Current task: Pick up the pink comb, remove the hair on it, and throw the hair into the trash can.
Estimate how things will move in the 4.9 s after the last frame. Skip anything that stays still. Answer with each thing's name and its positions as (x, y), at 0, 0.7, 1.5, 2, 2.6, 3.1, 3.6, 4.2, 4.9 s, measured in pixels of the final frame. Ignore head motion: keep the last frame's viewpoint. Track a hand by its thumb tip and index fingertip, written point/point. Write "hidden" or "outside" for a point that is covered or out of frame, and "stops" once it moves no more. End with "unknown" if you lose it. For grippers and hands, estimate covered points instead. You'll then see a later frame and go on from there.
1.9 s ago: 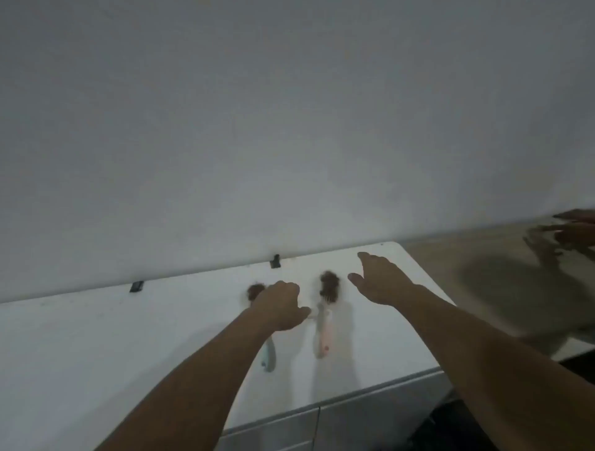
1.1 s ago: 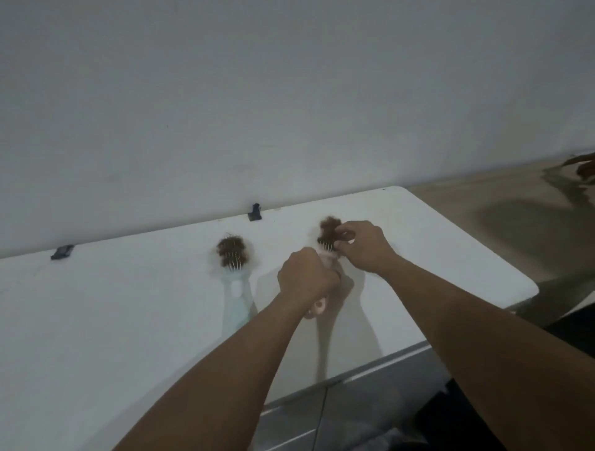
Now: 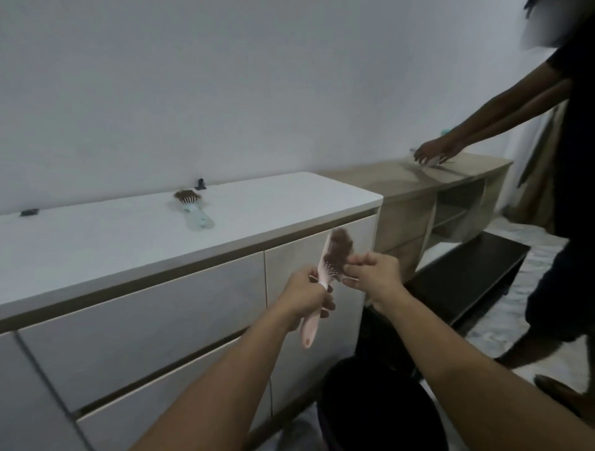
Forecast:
pink hairbrush: (324, 282) (342, 361) (353, 406) (353, 412) (352, 412) (352, 412) (336, 398) (352, 390) (350, 390)
clump of brown hair: (340, 248) (359, 347) (371, 394) (371, 401) (372, 403) (375, 407) (410, 396) (370, 398) (376, 397)
left hand: (325, 300)/(327, 283) (348, 359)/(344, 379) (370, 409)/(352, 427) (371, 409)/(350, 430) (368, 411)/(350, 431) (368, 414)/(349, 431) (348, 397)/(329, 419) (355, 392)/(348, 409) (354, 387)/(352, 407)
right hand: (343, 271)/(346, 265) (357, 365)/(370, 354) (376, 402)/(380, 398) (377, 407)/(378, 406) (382, 405)/(380, 396) (379, 391)/(382, 383) (416, 396)/(414, 392) (384, 401)/(388, 379) (386, 402)/(386, 392)

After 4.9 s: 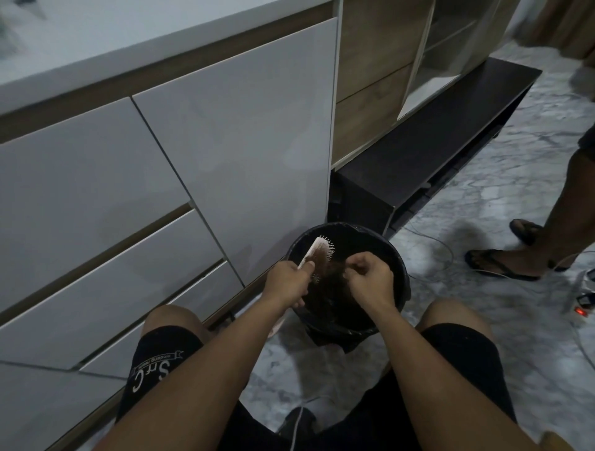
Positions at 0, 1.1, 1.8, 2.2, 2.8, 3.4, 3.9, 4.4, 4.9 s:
pink hairbrush: (304, 266) (302, 268) (304, 270) (297, 270) (295, 267) (310, 266) (313, 265) (317, 269) (311, 270)
clump of brown hair: (333, 270) (324, 270) (332, 273) (340, 267) (332, 274) (339, 273) (336, 283) (337, 287) (342, 281)
left hand: (310, 262)/(308, 281) (307, 257)/(310, 274) (311, 264)/(309, 278) (304, 262)/(302, 277) (311, 259)/(301, 276) (326, 263)/(316, 277) (311, 263)/(317, 274) (314, 272)/(320, 280) (305, 269)/(311, 277)
right hand: (346, 271)/(345, 262) (333, 271)/(333, 268) (343, 265)/(340, 258) (355, 263)/(352, 256) (345, 268)/(342, 263) (349, 274)/(343, 260) (336, 272)/(338, 262) (336, 262)/(339, 251) (349, 262)/(346, 259)

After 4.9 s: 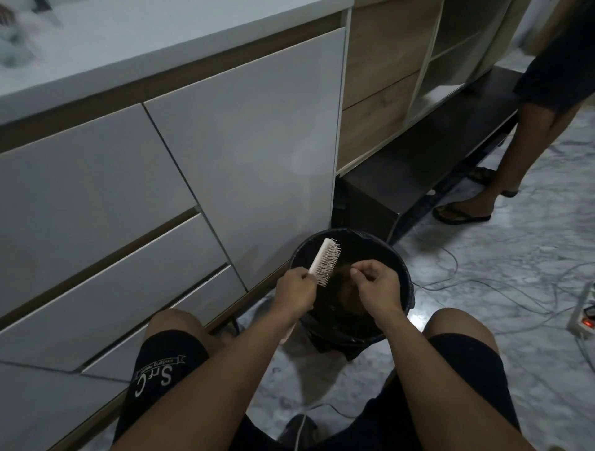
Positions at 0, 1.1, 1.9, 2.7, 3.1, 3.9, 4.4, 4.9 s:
pink hairbrush: (315, 276) (317, 282) (322, 287) (327, 294) (319, 293) (328, 293) (325, 292) (325, 288)
left hand: (309, 275)/(316, 283) (312, 288)/(323, 287) (324, 292)/(326, 283) (325, 304)/(332, 291) (315, 301)/(322, 291) (323, 296)/(331, 294) (323, 288)/(329, 298) (324, 290)/(328, 282)
right hand: (353, 269)/(351, 265) (365, 283)/(366, 263) (344, 277)/(343, 275) (348, 273)/(355, 272) (364, 272)/(365, 266) (367, 267)/(364, 263) (352, 262)/(348, 251) (353, 268)/(349, 264)

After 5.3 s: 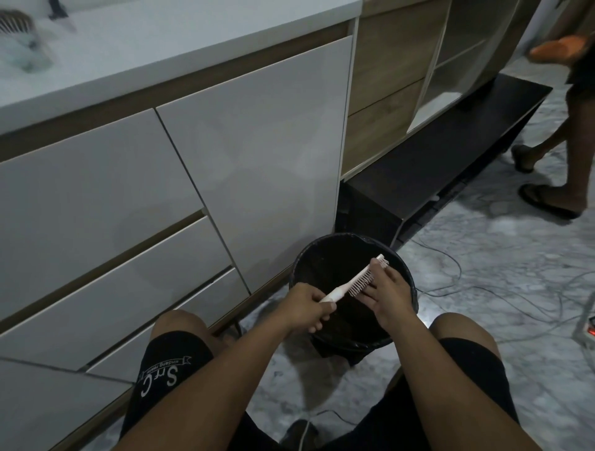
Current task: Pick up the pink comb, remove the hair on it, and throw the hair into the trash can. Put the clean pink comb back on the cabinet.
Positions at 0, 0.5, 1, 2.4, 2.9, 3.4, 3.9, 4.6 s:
pink hairbrush: (337, 294) (335, 289) (329, 284) (332, 291) (325, 277) (303, 203) (149, 22) (69, 13)
left hand: (331, 304)/(330, 305) (328, 295)/(330, 309) (322, 289)/(324, 302) (328, 298)/(326, 302) (320, 287)/(320, 296) (299, 226)/(297, 221) (173, 67)/(178, 77) (87, 10)/(100, 53)
right hand: (369, 263)/(371, 264) (341, 284)/(346, 279) (344, 284)/(357, 273) (359, 282)/(360, 278) (371, 258)/(376, 258) (332, 171)/(352, 154) outside (115, 11)/outside

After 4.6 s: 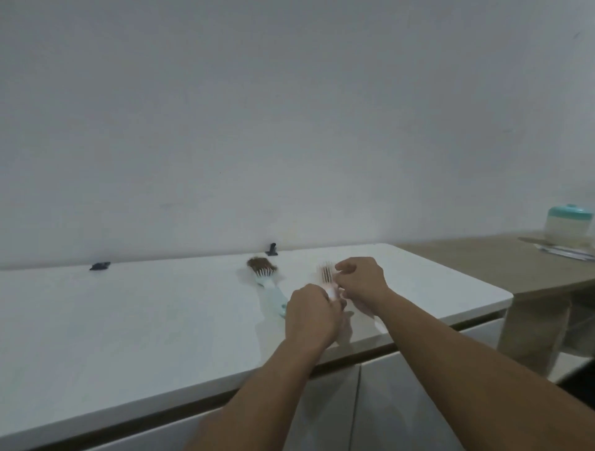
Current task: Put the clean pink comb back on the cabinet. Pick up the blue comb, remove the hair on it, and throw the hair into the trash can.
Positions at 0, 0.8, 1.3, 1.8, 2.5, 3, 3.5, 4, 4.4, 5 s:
light blue hairbrush: (271, 287) (267, 283) (279, 274) (363, 290) outside outside outside outside outside outside
clump of brown hair: (261, 265) (261, 265) (294, 247) (379, 232) (521, 448) outside outside outside outside outside
left hand: (341, 290)/(330, 311) (264, 294)/(259, 292) (272, 293)/(269, 291) (385, 323)/(368, 310) outside outside outside outside outside outside
right hand: (339, 279)/(336, 270) (315, 268)/(312, 264) (298, 266)/(302, 262) (386, 258)/(394, 244) outside outside outside outside outside outside

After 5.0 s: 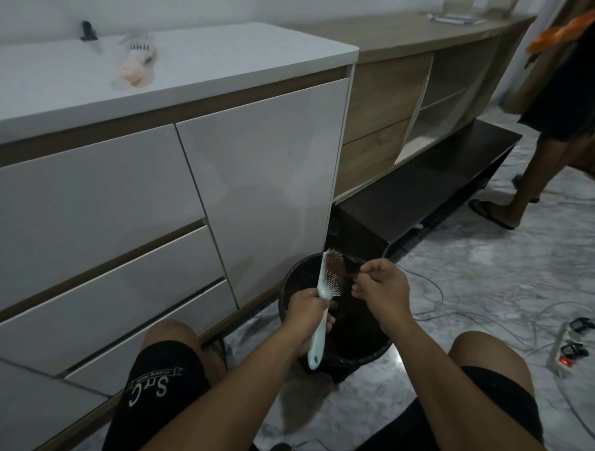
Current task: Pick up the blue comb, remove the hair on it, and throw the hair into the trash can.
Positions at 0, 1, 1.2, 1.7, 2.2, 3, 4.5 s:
clump of brown hair: (337, 268) (343, 270) (344, 270) (352, 270) (352, 269) (350, 264) (350, 273)
right hand: (361, 276)/(359, 271) (348, 280)/(346, 271) (361, 273)/(356, 267) (367, 272)/(363, 267) (336, 285)/(359, 264) (341, 277)/(352, 263) (353, 288)/(341, 264)

